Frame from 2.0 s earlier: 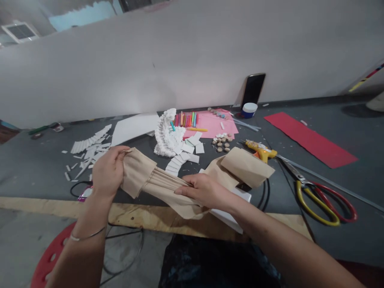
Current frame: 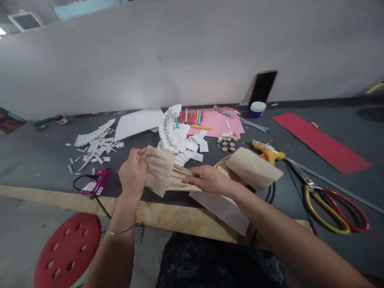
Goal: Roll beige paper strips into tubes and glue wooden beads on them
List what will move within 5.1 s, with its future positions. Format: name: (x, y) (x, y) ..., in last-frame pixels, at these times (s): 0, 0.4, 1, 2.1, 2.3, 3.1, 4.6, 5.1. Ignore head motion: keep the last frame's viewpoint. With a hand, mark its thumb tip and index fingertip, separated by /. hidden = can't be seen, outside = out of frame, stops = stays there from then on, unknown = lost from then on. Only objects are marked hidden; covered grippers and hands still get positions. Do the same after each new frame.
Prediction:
beige paper roll: (247, 169) (249, 167) (252, 166) (250, 168) (250, 168) (268, 146) (234, 136) (219, 113)
stack of beige paper sheets: (158, 170) (120, 166) (190, 179) (98, 187) (124, 190) (152, 182) stops
left hand: (143, 153)/(142, 154) (118, 154)/(117, 151) (174, 159)/(171, 162) (82, 183)/(80, 197) (102, 184)/(100, 194) (137, 172)/(137, 179) (138, 175)/(140, 179) (139, 177)/(141, 181)
right hand: (183, 180)/(197, 184) (199, 171)/(202, 177) (201, 173)/(197, 165) (197, 171)/(192, 161) (201, 165)/(197, 152) (273, 143)/(270, 146) (239, 142)/(235, 119) unknown

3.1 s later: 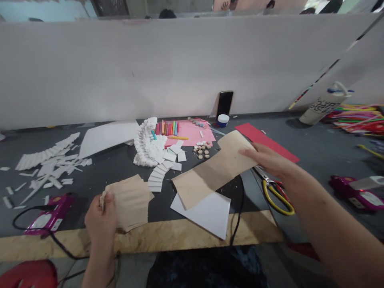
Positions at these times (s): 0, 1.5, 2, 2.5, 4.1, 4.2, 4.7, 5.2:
beige paper roll: (234, 154) (207, 147) (194, 127) (184, 113) stops
stack of beige paper sheets: (129, 203) (133, 204) (133, 207) (127, 200) (186, 138) stops
beige paper piece: hidden hidden hidden hidden hidden (226, 154) (207, 149) (211, 155)
left hand: (111, 194)/(110, 202) (113, 198)/(115, 202) (113, 200)/(116, 203) (108, 199)/(110, 204) (183, 138)/(172, 133) (187, 138)/(176, 130) (201, 139)/(196, 138) (202, 171)/(197, 155)
right hand: (238, 150)/(236, 153) (212, 152)/(207, 132) unknown

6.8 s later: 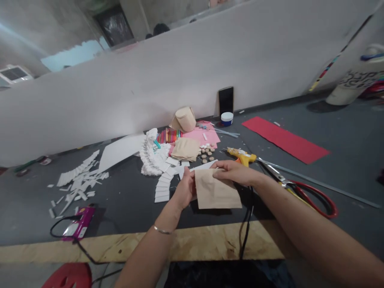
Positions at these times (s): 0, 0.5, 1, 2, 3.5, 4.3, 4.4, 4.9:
beige paper piece: (216, 190) (208, 192) (215, 210) (202, 174) (205, 176) stops
white rectangular board: (201, 168) (206, 169) (205, 185) stops
left hand: (194, 167)/(208, 174) (204, 180)/(205, 180) (207, 191)/(210, 193) (197, 171)/(197, 167) (193, 177)/(193, 176) (191, 176)/(197, 175) (189, 171)/(195, 174) (198, 179)/(195, 166)
right hand: (214, 176)/(211, 174) (218, 154)/(218, 161) (233, 143)/(234, 144) (210, 169)/(211, 173) (219, 170)/(215, 172) (213, 165)/(211, 171) (211, 169)/(211, 171) (210, 169)/(208, 165)

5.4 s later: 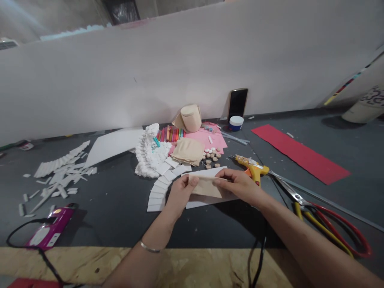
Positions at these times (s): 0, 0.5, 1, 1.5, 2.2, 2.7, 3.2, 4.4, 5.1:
beige paper piece: (208, 187) (209, 174) (205, 183) (213, 189) (207, 183) (201, 179) (201, 177) (206, 181) (209, 182)
red and yellow scissors: (316, 216) (316, 216) (316, 216) (316, 216) (314, 215) (308, 212) hidden (258, 265) (255, 263)
left hand: (199, 177)/(200, 177) (194, 176)/(202, 171) (213, 186)/(210, 188) (217, 193)/(213, 189) (208, 183)/(209, 182) (201, 177)/(203, 176) (201, 175)/(203, 174) (207, 182)/(210, 179) (210, 186)/(210, 181)
right hand: (215, 181)/(216, 184) (218, 171)/(216, 176) (210, 178)/(209, 182) (216, 175)/(218, 181) (320, 219)/(317, 206) (333, 232)/(313, 209) unknown

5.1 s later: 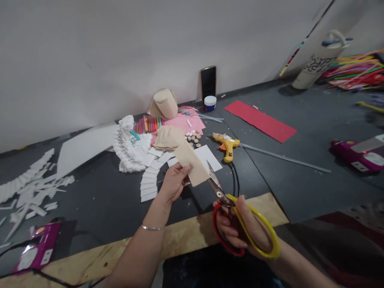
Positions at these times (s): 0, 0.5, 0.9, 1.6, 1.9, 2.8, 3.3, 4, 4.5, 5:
beige paper piece: (192, 164) (192, 164) (193, 166) (198, 170) (199, 171) (202, 177) (202, 178) (203, 180) (204, 181) (204, 185)
left hand: (193, 167)/(193, 163) (193, 167)/(194, 164) (193, 170)/(196, 166) (199, 175)/(202, 173) (199, 174)/(202, 173) (202, 182)/(206, 181) (202, 183)/(206, 183) (203, 184)/(207, 188) (204, 186)/(208, 188) (205, 189)/(209, 192)
right hand: (237, 194)/(225, 219) (231, 205)/(225, 225) (237, 209)/(224, 222) (238, 201)/(213, 208) (234, 203)/(214, 211) (240, 200)/(224, 224) (231, 201)/(220, 212) (226, 197)/(220, 177) (224, 199)/(219, 179) (229, 200)/(221, 178)

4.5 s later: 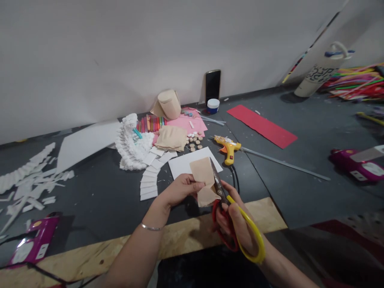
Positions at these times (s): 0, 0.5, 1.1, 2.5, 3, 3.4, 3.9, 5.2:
beige paper piece: (205, 182) (205, 186) (197, 169) (197, 164) (199, 165) (199, 165) (199, 167) (203, 172)
red and yellow scissors: (230, 213) (230, 214) (271, 202) (280, 174) stops
left hand: (205, 186)/(208, 189) (206, 190)/(209, 193) (198, 173)/(199, 172) (190, 164)/(187, 163) (187, 166)/(188, 167) (187, 167)/(187, 170) (186, 164)/(188, 172) (184, 160)/(187, 157)
right hand: (225, 200)/(220, 181) (230, 201)/(222, 180) (255, 201)/(249, 176) (205, 162)/(210, 165) (212, 159)/(212, 161) (213, 160)/(215, 162) (216, 163)/(211, 166) (206, 170)/(212, 177)

